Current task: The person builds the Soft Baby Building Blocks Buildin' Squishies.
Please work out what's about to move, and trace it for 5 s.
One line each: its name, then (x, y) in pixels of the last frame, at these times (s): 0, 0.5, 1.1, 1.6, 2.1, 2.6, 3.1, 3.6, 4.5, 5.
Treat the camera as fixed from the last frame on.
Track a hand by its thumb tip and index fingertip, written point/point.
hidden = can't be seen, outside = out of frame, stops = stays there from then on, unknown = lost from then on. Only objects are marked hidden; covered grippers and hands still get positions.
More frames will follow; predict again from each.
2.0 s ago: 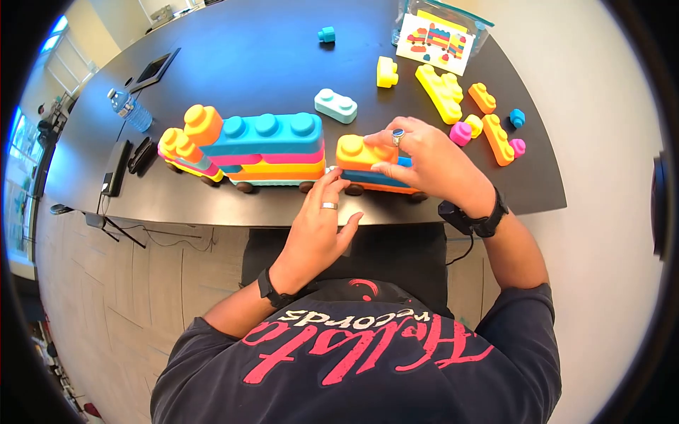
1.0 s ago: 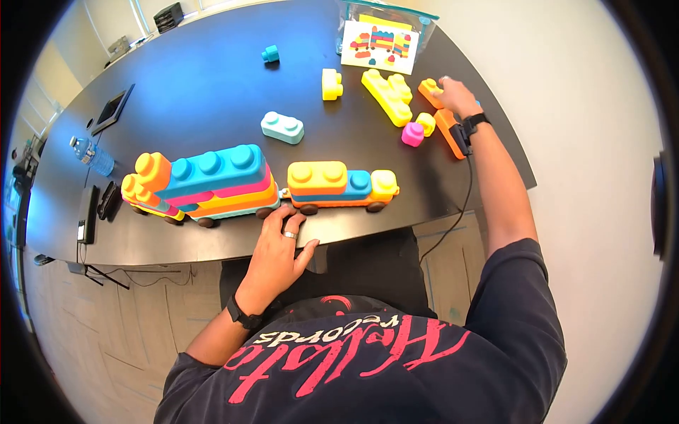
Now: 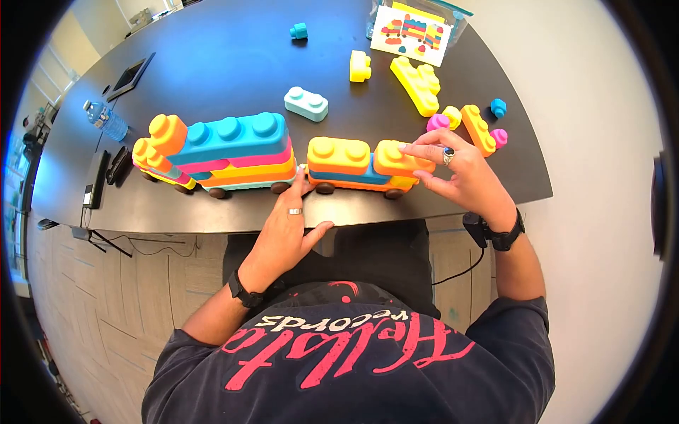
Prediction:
yellow two-stud block: (360, 66) (360, 66) (360, 66) (360, 66) (360, 66) (354, 65) (337, 98) (334, 146) (340, 146) (340, 146)
right hand: (421, 171)/(404, 143) (414, 177)/(397, 154) (412, 99)/(428, 84) (413, 67)/(425, 65) (435, 58)/(442, 56) (343, 60)/(367, 61) (350, 109)/(351, 68) (347, 160)/(323, 111) (451, 116)/(456, 103) (441, 126)/(430, 97)

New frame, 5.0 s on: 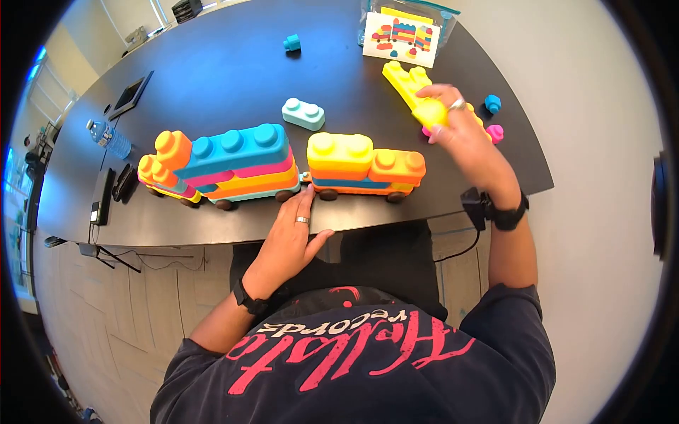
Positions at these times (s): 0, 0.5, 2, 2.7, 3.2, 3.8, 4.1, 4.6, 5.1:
yellow one-stud block: (430, 113) (389, 154) (384, 160) stops
blue one-stud block: (492, 103) (492, 103) (497, 98) (420, 146) (417, 151) (411, 165) stops
long yellow four-stud block: (403, 86) (403, 86) (403, 86) (403, 86) (403, 86) (403, 86) (404, 86) (347, 138) (361, 142)
right hand: (434, 124)/(421, 97) (391, 169)/(385, 137) (485, 87)/(497, 92) (409, 161)/(421, 132) (407, 165)/(409, 124) (419, 76)/(429, 73) (410, 106)/(425, 92) (421, 147)/(387, 110) (419, 156)/(392, 120)

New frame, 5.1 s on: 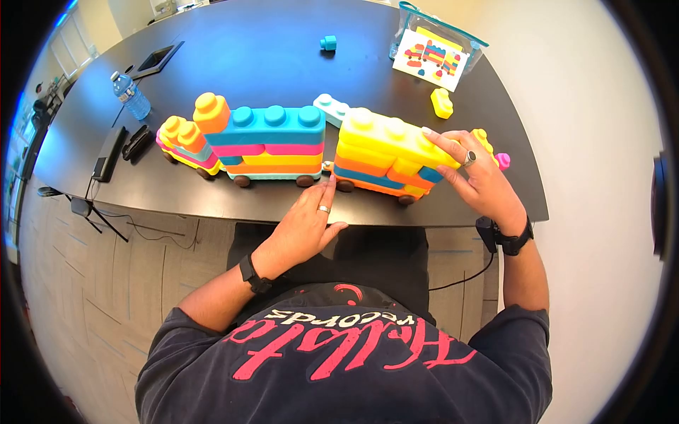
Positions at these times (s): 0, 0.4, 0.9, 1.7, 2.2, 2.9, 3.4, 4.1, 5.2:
pale blue two-stud block: (331, 109) (331, 109) (331, 109) (331, 109) (332, 109) (424, 122) (412, 122) (409, 129) (413, 128)
right hand: (442, 164)/(426, 127) (442, 162)/(419, 124) (431, 168)/(412, 116) (404, 61)/(404, 58) (338, 117)/(320, 97) (436, 140)/(402, 90) (421, 142)/(392, 84) (406, 137)/(388, 88) (457, 150)/(455, 112)

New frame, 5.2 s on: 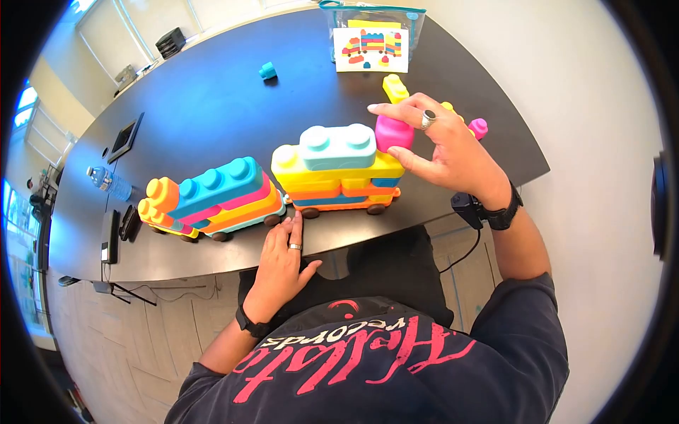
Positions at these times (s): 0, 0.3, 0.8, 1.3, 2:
left hand: (315, 260)/(299, 210) (316, 260)/(299, 211) (311, 266)/(301, 219) (284, 275)/(278, 238) (114, 224)/(105, 220)
right hand: (397, 150)/(379, 109) (397, 160)/(376, 112) (403, 152)/(404, 94) (415, 184)/(420, 160) (415, 185)/(423, 164)

